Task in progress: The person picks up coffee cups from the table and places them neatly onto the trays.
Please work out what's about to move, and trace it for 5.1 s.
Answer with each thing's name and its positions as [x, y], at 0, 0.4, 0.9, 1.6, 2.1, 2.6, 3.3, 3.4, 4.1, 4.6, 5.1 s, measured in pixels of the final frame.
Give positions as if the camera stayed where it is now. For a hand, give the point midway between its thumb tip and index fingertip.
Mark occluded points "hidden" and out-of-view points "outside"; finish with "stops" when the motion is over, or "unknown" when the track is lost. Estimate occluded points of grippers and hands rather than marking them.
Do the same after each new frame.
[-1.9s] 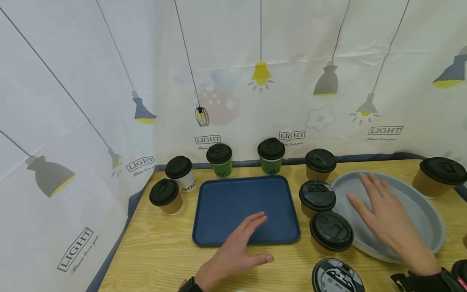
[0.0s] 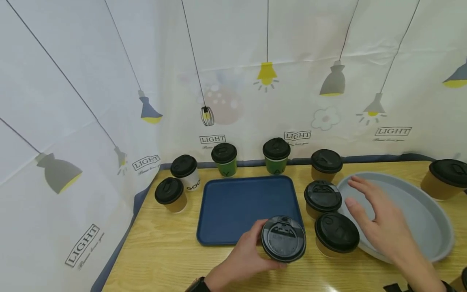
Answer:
brown paper cup with black lid: [282, 243] [254, 225] [249, 208] [271, 178] [277, 177] [277, 186] stops
blue rectangular tray: [250, 209] [250, 209] [250, 209] [250, 209] [250, 209] [250, 209] [250, 212] [251, 214] [253, 221] stops
left hand: [279, 235] [254, 219] [251, 202] [270, 175] [274, 175] [252, 188] [203, 208] [203, 209] [205, 215] stops
right hand: [342, 187] [320, 199] [312, 202] [286, 222] [280, 228] [267, 229] [271, 243] [272, 246] [289, 235] [329, 222] [325, 226]

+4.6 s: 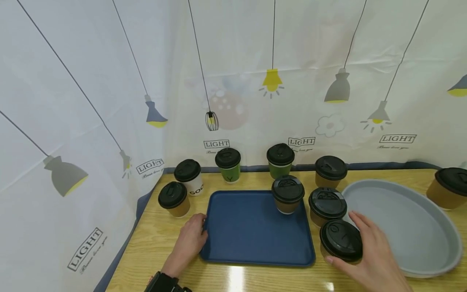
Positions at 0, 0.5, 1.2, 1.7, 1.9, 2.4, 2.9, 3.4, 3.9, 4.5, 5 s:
brown paper cup with black lid: [341, 243] [338, 242] [339, 243] [327, 238] [314, 235] [294, 232] [292, 233] [298, 234] stops
left hand: [208, 220] [208, 220] [208, 220] [208, 220] [208, 220] [208, 220] [208, 220] [208, 220] [208, 220] [211, 222] [172, 196]
right hand: [333, 229] [329, 233] [331, 234] [319, 228] [308, 225] [289, 222] [287, 222] [300, 225] [312, 242] [317, 245] [316, 246]

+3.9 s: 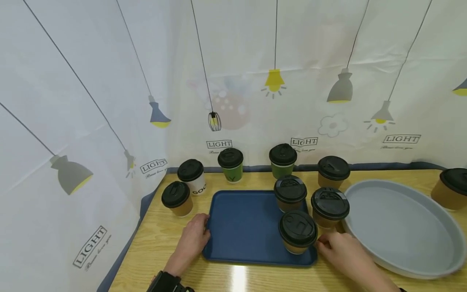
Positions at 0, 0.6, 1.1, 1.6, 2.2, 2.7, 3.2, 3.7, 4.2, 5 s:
brown paper cup with black lid: [177, 198] [177, 198] [177, 198] [177, 198] [177, 198] [174, 200] [188, 195] [229, 201] [256, 229] [262, 237]
left hand: [211, 220] [213, 221] [175, 195] [175, 190] [179, 193] [177, 194] [193, 189] [231, 195] [256, 219] [262, 227]

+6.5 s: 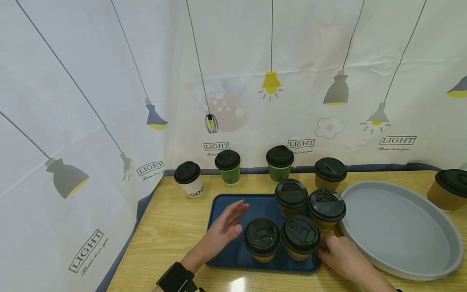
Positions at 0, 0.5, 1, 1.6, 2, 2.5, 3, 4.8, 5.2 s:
green paper cup with black lid: [279, 163] [279, 163] [279, 163] [280, 163] [268, 156] [254, 168] [251, 188] [256, 197] [256, 197]
left hand: [244, 207] [260, 168] [271, 158] [277, 158] [266, 154] [251, 164] [248, 182] [242, 186] [226, 175]
right hand: [316, 249] [315, 248] [318, 250] [319, 251] [317, 249] [315, 247] [312, 236] [311, 233] [312, 243]

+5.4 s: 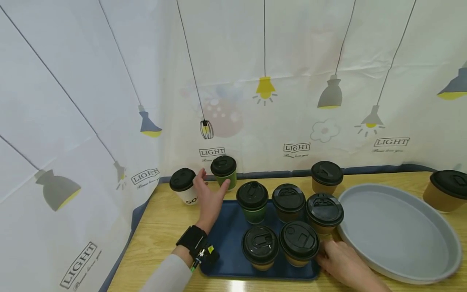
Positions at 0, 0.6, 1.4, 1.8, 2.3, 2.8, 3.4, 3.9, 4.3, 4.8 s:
green paper cup with black lid: [225, 172] [224, 171] [223, 172] [219, 172] [218, 179] [216, 195] [219, 204] stops
left hand: [219, 173] [222, 167] [225, 168] [221, 168] [223, 174] [224, 190] [224, 198] [224, 200] [224, 201] [218, 198]

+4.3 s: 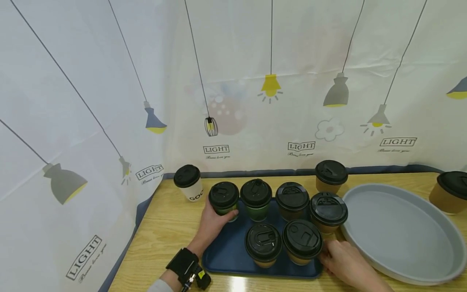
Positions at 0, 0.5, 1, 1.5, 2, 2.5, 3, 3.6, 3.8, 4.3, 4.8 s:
white lettered paper cup with black lid: [189, 182] [189, 182] [189, 182] [189, 182] [188, 182] [183, 183] [180, 188] [200, 217] [212, 225] [219, 230] [221, 231]
left hand: [229, 197] [222, 195] [189, 181] [188, 174] [191, 177] [188, 177] [186, 184] [205, 212] [217, 218] [224, 221] [225, 223]

